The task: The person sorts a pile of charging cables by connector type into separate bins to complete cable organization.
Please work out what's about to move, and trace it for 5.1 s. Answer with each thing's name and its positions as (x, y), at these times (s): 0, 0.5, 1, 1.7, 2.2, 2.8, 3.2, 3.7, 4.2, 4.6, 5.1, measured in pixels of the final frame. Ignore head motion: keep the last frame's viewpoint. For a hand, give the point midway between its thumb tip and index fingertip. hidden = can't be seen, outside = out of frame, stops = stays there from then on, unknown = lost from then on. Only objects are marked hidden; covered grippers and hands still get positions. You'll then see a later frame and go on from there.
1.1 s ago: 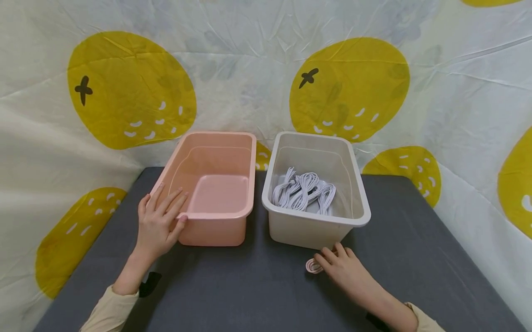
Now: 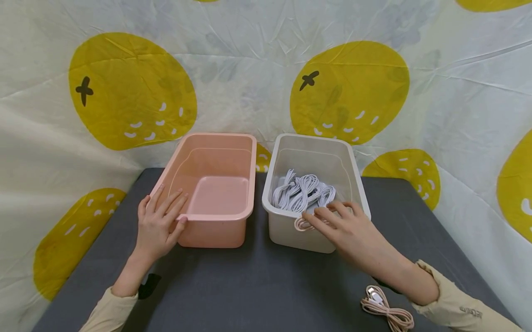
coiled pink charging cable: (305, 223) (289, 194) (264, 173) (221, 162) (204, 159) (211, 193) stops
right hand: (323, 225) (305, 192) (277, 168) (228, 154) (210, 152) (220, 150) (235, 151) (261, 150) (296, 166) (324, 184) (361, 214)

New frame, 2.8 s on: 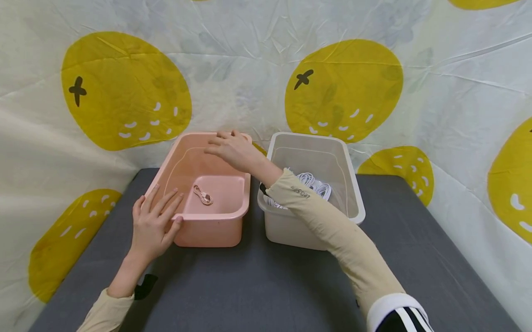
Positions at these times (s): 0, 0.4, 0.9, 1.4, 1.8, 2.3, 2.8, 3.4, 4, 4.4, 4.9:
right hand: (215, 150) (230, 151) (256, 149) (291, 165) (317, 183) (354, 212) (372, 251) (377, 286) (376, 309) stops

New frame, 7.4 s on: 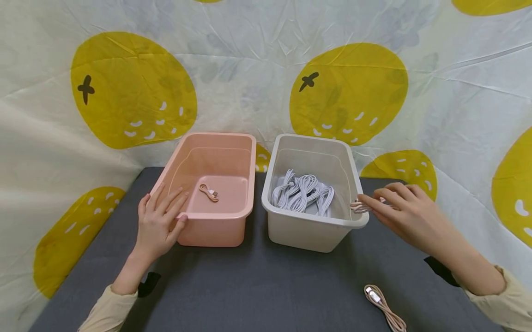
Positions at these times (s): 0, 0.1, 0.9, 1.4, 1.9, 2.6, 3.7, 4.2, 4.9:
coiled pink charging cable: (364, 206) (354, 200) (306, 181) (271, 173) (236, 170) (214, 161) (223, 204) stops
right hand: (373, 208) (364, 202) (318, 182) (281, 168) (243, 163) (219, 151) (232, 147) (257, 148) (299, 162)

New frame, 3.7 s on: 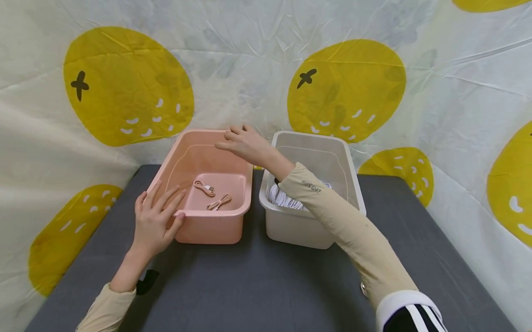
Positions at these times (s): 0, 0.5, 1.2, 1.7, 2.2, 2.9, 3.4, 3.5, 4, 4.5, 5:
coiled pink charging cable: (364, 290) (364, 290) (364, 290) (364, 290) (364, 290) (364, 290) (364, 290) (364, 290) (379, 299) (373, 294) (371, 289)
right hand: (229, 145) (254, 146) (297, 160) (330, 177) (359, 202) (383, 250) (375, 271) (372, 275) (368, 289) (370, 293) (375, 291)

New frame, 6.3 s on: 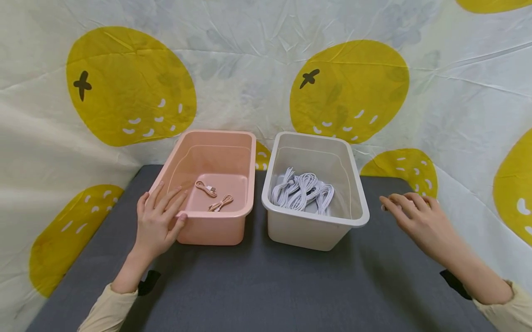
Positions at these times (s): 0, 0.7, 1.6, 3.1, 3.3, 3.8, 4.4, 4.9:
coiled pink charging cable: (402, 202) (342, 160) (278, 135) (243, 196) stops
right hand: (397, 208) (337, 171) (270, 143) (234, 150) (242, 149) (274, 146) (323, 162) (360, 187)

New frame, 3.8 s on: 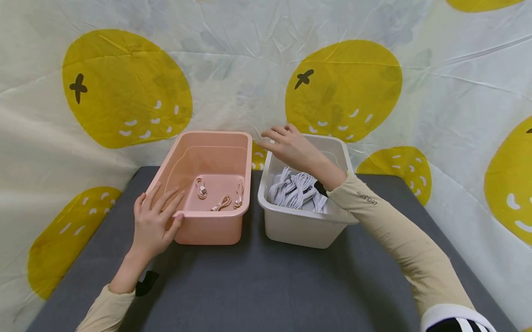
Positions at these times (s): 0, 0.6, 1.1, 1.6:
left hand: (187, 204) (187, 205) (187, 206) (197, 209)
right hand: (269, 145) (317, 161) (353, 184) (374, 210)

